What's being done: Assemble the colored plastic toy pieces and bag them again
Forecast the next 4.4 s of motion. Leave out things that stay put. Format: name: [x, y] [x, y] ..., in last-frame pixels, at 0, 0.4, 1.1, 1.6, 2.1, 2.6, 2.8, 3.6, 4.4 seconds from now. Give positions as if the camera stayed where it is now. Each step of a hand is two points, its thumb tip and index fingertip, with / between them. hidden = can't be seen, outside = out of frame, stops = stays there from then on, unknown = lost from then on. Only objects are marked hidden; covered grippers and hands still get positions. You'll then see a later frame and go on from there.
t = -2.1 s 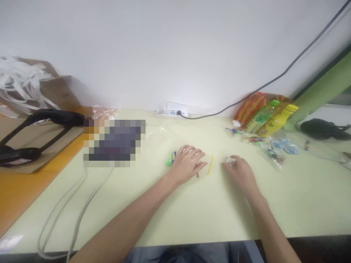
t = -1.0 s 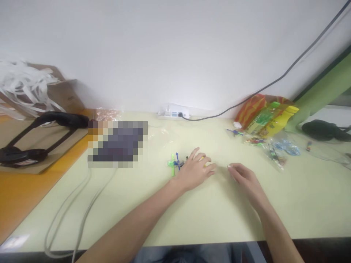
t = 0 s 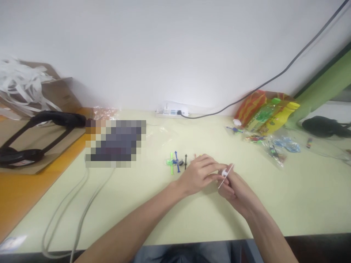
white plastic arrow stick: [226, 176] [222, 172] [229, 170] [225, 165] [219, 164] stops
white suction cup piece: [225, 173] [220, 168] [226, 166] [215, 161] [210, 162] stops
green plastic arrow stick: [172, 164] [172, 164] [172, 164] [172, 164] [172, 164] [172, 164] [172, 164] [172, 164] [166, 168]
green suction cup piece: [169, 163] [169, 163] [169, 163] [169, 163] [169, 163] [169, 163] [169, 164] [165, 162] [160, 153]
left hand: [225, 180]/[228, 170] [222, 174]/[221, 166] [229, 169]/[225, 167] [216, 166]/[213, 164] [200, 156]/[200, 150] [172, 165]/[171, 155] [171, 168]/[172, 160] [170, 165]/[167, 162] [161, 155]/[160, 151]
right hand: [226, 164]/[226, 185] [222, 172]/[222, 182] [230, 170]/[231, 184] [228, 168]/[235, 178] [230, 161]/[235, 175] [179, 156]/[179, 160] [183, 158]/[182, 163] [176, 165]/[175, 163] [167, 161]/[169, 164]

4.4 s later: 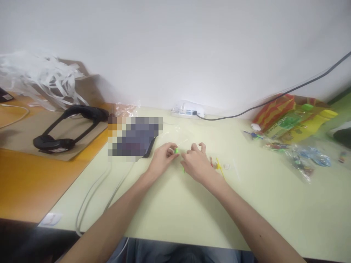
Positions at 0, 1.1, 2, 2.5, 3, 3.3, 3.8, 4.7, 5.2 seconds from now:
green plastic arrow stick: [183, 167] [188, 170] [195, 166] [196, 165] [197, 167] [198, 168] [197, 164] [186, 164] [192, 167]
green suction cup piece: [177, 151] [179, 149] [190, 156] [194, 159] [196, 161] [196, 162] [197, 158] [188, 157] [193, 157]
left hand: [179, 154]/[178, 150] [181, 151]/[178, 144] [190, 161]/[187, 154] [191, 165]/[188, 157] [191, 166]/[189, 159] [191, 167]/[189, 161] [190, 164]/[187, 158] [186, 163]/[182, 160] [189, 165]/[188, 157]
right hand: [184, 160]/[185, 164] [185, 159]/[185, 159] [196, 159]/[188, 157] [198, 159]/[192, 160] [197, 161]/[191, 162] [196, 160]/[193, 162] [196, 158]/[195, 161] [195, 166]/[194, 167] [194, 163]/[193, 161]

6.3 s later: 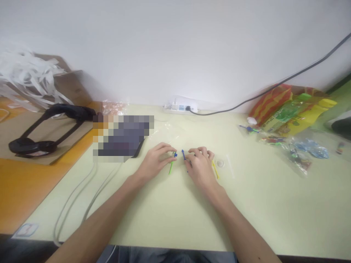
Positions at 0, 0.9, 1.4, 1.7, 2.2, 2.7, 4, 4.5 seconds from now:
blue suction cup piece: [175, 155] [179, 157] [176, 154] [178, 156] [180, 159] stops
left hand: [176, 158]/[177, 153] [180, 162]/[180, 156] [178, 160]/[176, 151] [179, 162]/[178, 155] [180, 164]/[179, 158] [181, 163]/[180, 158] [180, 164]/[183, 158] [182, 165]/[184, 154]
right hand: [187, 160]/[185, 161] [191, 152]/[188, 156] [184, 153]/[189, 151] [183, 159]/[184, 159] [182, 159]/[182, 161] [182, 158]/[189, 161] [197, 165]/[196, 160] [195, 164]/[193, 163]

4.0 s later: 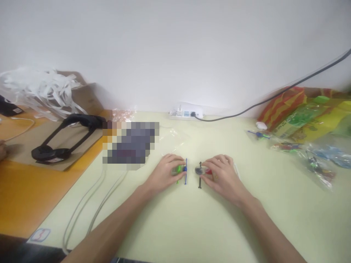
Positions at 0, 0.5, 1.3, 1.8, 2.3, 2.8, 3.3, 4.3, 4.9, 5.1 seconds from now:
blue plastic arrow stick: [186, 171] [188, 171] [189, 180] stops
black plastic arrow stick: [200, 175] [200, 175] [200, 175] [202, 175] [201, 173] [207, 166] [203, 168] [201, 174] [200, 177] [196, 165]
black suction cup piece: [199, 171] [199, 171] [193, 171] [191, 167] [188, 168] [188, 170] [192, 168] [198, 173] [198, 178] [195, 165]
left hand: [185, 173]/[188, 165] [188, 173]/[189, 162] [192, 172]/[196, 170] [192, 168]/[192, 167] [190, 169]/[195, 166] [192, 172]/[193, 168] [191, 170]/[197, 165] [197, 179]/[196, 171] [196, 180]/[199, 175] [193, 169]/[193, 162]
right hand: [203, 174]/[202, 168] [200, 172]/[198, 171] [198, 173]/[199, 169] [204, 173]/[202, 180] [202, 170]/[201, 175] [211, 164]/[206, 166] [202, 168]/[204, 169] [202, 174]/[201, 175] [200, 177]/[202, 179] [209, 162]/[211, 169]

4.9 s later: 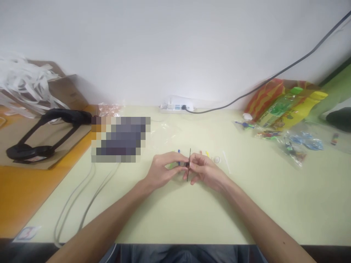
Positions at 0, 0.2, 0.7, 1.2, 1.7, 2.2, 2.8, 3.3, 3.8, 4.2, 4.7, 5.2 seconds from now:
black plastic arrow stick: [189, 164] [185, 154] [187, 162] stops
black suction cup piece: [186, 164] [183, 153] [186, 160] [184, 160] [184, 160] [183, 161] [180, 162] [180, 162] [180, 162] [180, 162] hidden hidden
red plastic arrow stick: hidden [202, 167] [202, 167] [202, 167] [202, 167] [202, 167] [202, 167] [194, 167] [191, 167] [194, 168] [191, 171] [191, 172]
red suction cup piece: [199, 160] [199, 160] [199, 160] [200, 160] [199, 160] [193, 168] [190, 163] [188, 161] [189, 159] [188, 160] [190, 165] [189, 167]
left hand: [185, 167]/[188, 163] [182, 158]/[182, 151] [186, 164]/[189, 159] [185, 165]/[188, 159] [185, 164]/[189, 159] [188, 168]/[195, 167] [189, 167]/[189, 162] [188, 166]/[190, 161] [188, 164]/[189, 160] [187, 164]/[188, 156] [190, 169]/[192, 163] [190, 170]/[192, 166]
right hand: [188, 164]/[191, 167] [197, 150]/[199, 157] [201, 160]/[202, 155] [199, 163]/[197, 160] [198, 164]/[197, 163] [192, 172]/[193, 159] [207, 161]/[201, 161] [203, 161]/[199, 165] [197, 160]/[195, 164] [199, 158]/[195, 162] [195, 163]/[194, 167] [193, 165]/[197, 168]

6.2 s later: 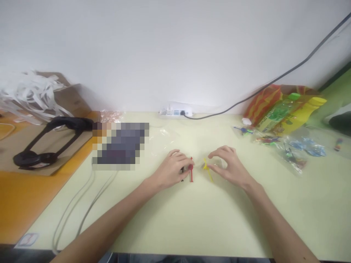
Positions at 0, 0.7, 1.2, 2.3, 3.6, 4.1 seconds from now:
yellow plastic arrow stick: [210, 172] [210, 172] [210, 172] [204, 176] [201, 172] [200, 168]
yellow suction cup piece: [206, 167] [203, 169] [196, 178] [193, 171] [196, 178] [192, 170]
left hand: [190, 170]/[195, 168] [192, 173]/[198, 167] [194, 178]/[196, 177] [190, 175]/[194, 171] [195, 183]/[200, 178] [192, 175]/[194, 169]
right hand: [208, 165]/[208, 160] [202, 173]/[202, 163] [197, 181]/[196, 166] [202, 171]/[201, 173] [198, 163]/[199, 167] [199, 167]/[201, 165]

